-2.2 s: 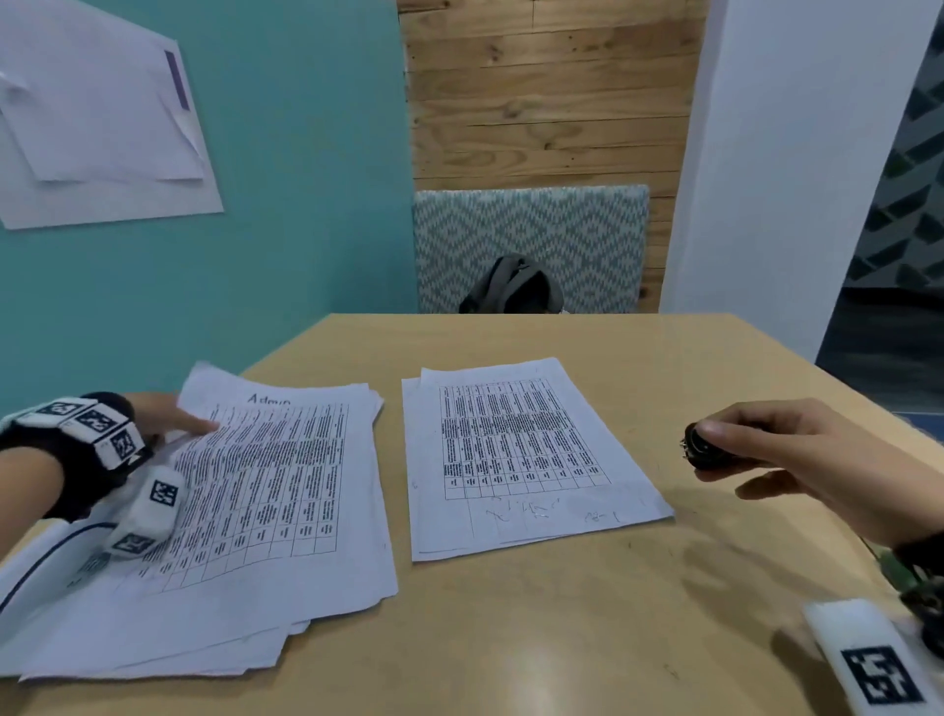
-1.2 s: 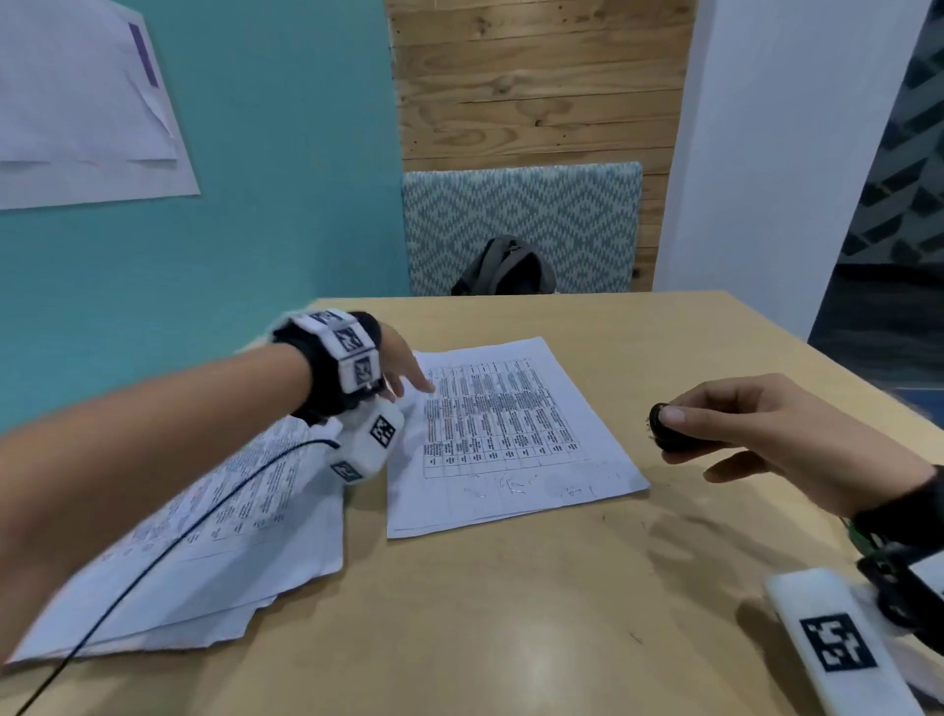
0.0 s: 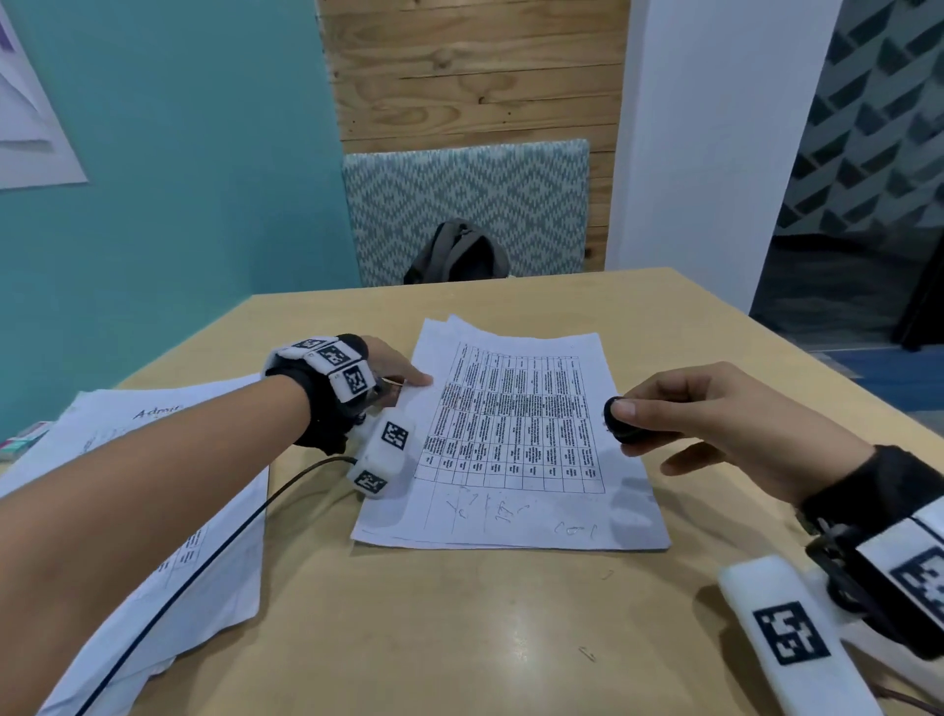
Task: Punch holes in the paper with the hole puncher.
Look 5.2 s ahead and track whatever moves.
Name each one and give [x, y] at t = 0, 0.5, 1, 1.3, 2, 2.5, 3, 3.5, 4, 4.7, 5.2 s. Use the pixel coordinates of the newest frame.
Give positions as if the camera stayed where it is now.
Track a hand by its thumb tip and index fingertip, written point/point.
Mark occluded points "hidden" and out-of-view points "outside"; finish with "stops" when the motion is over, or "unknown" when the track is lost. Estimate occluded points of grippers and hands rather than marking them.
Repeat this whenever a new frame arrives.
printed table sheets with handwritten notes: [513, 428] [461, 326] [407, 150] [386, 156] [403, 320] [435, 373] [438, 380] [413, 376] [424, 387] [421, 383] [408, 378]
black claw staple remover: [628, 421] [627, 328] [609, 197] [595, 220] [613, 375] [611, 419] [596, 283] [536, 307] [525, 322] [528, 326] [535, 309]
left hand: [430, 392]/[407, 390] [391, 293]/[385, 280] [352, 194]/[350, 182] [368, 202]/[390, 176] [376, 313]/[417, 317] [520, 298]/[510, 279] [500, 314]/[485, 338] [512, 319]/[484, 343] [496, 320]/[486, 348] [499, 310]/[496, 327] [501, 337]/[514, 339]
right hand: [602, 415]/[608, 423] [605, 302]/[598, 317] [614, 176]/[602, 178] [600, 234]/[585, 209] [624, 371]/[583, 382] [619, 410]/[578, 423] [593, 277]/[584, 284] [506, 354]/[493, 293] [509, 360]/[490, 307] [509, 368]/[500, 319] [504, 353]/[507, 312]

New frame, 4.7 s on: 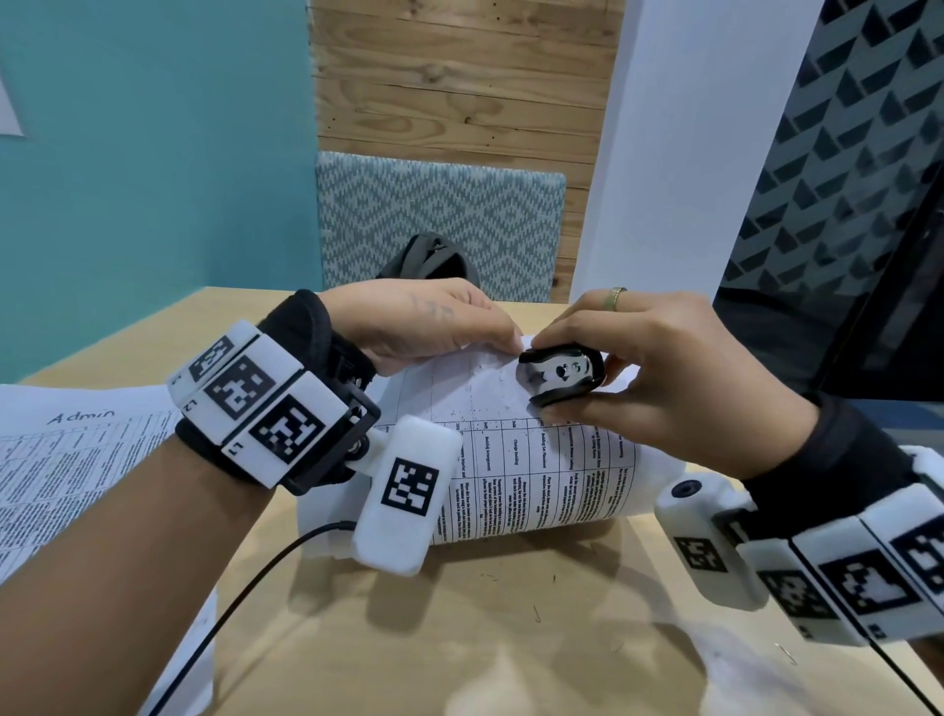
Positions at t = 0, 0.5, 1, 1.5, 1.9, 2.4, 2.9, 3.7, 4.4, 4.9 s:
printed table sheets with handwritten notes: [499, 455] [502, 450] [507, 439] [503, 437] [504, 439] [499, 448] [498, 448] [500, 451] [520, 440] [523, 449]
black claw staple remover: [562, 372] [571, 355] [592, 326] [616, 309] [587, 349] [582, 357] [582, 360] [578, 360] [621, 314] [623, 300]
left hand: [521, 347]/[518, 367] [529, 380]/[539, 382] [539, 365]/[549, 355] [517, 361]/[519, 363] [530, 381]/[558, 375] [525, 365]/[533, 389] [534, 370]/[541, 385] [532, 370]/[541, 389] [561, 353]/[555, 353] [584, 363]/[570, 359]
right hand: [539, 417]/[528, 360] [535, 400]/[537, 353] [560, 395]/[555, 331] [573, 381]/[576, 315] [563, 401]/[548, 333] [560, 409]/[538, 341] [557, 413]/[538, 348] [549, 401]/[547, 355] [596, 370]/[578, 309] [577, 358]/[585, 318]

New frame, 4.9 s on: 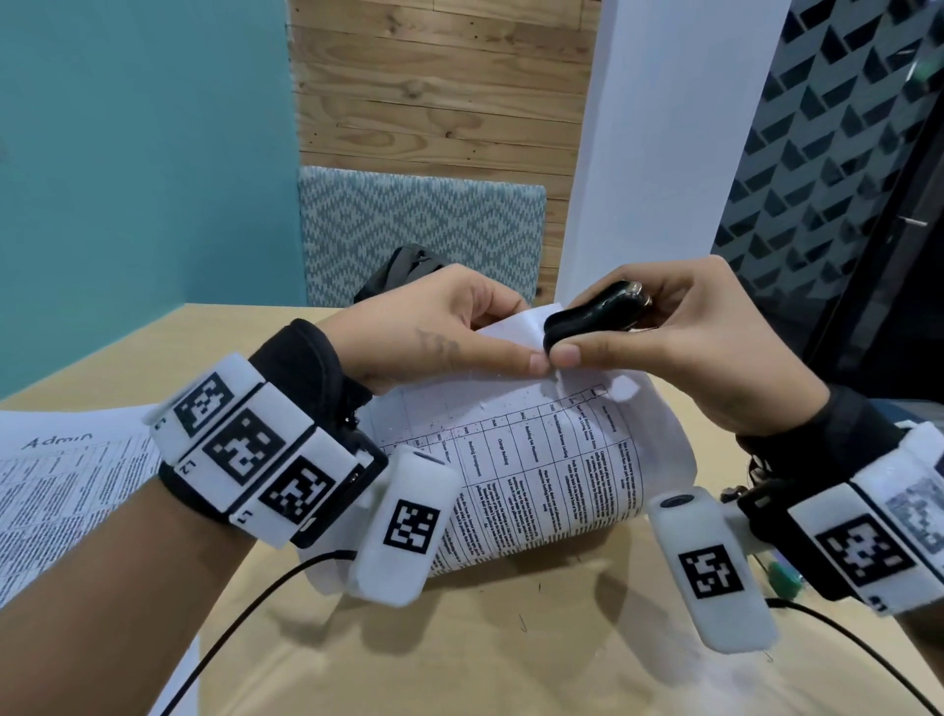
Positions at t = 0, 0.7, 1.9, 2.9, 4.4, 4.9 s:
printed table sheets with handwritten notes: [504, 461] [516, 453] [524, 457] [494, 445] [482, 257] [293, 110]
black claw staple remover: [594, 314] [591, 323] [584, 346] [661, 392] [713, 361] [649, 468]
left hand: [560, 375]/[547, 372] [567, 377]/[570, 371] [546, 377]/[538, 391] [519, 383]/[530, 376] [425, 268]/[386, 282] outside/[165, 23]
right hand: [552, 371]/[560, 332] [549, 366]/[547, 346] [562, 350]/[551, 355] [635, 461]/[621, 404] [724, 371]/[672, 340] [608, 453]/[615, 477]

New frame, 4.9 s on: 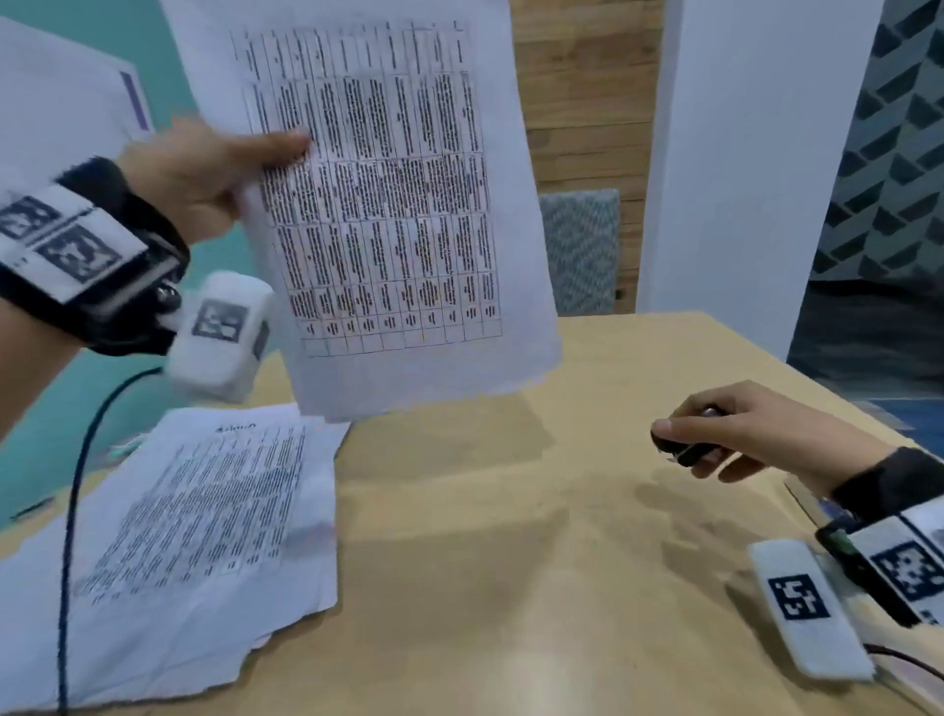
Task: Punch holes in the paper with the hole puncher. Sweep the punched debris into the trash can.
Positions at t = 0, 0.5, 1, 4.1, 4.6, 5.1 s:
printed table sheets with handwritten notes: [383, 185] [224, 482] [244, 531] hidden hidden hidden
black claw staple remover: [687, 437] [675, 451] [593, 414] [511, 423] stops
left hand: [310, 124]/[308, 141] [199, 451]/[194, 444] [333, 505]/[346, 444] outside unknown
right hand: [647, 424]/[658, 447] [673, 448]/[649, 462] [558, 423]/[579, 413] outside unknown

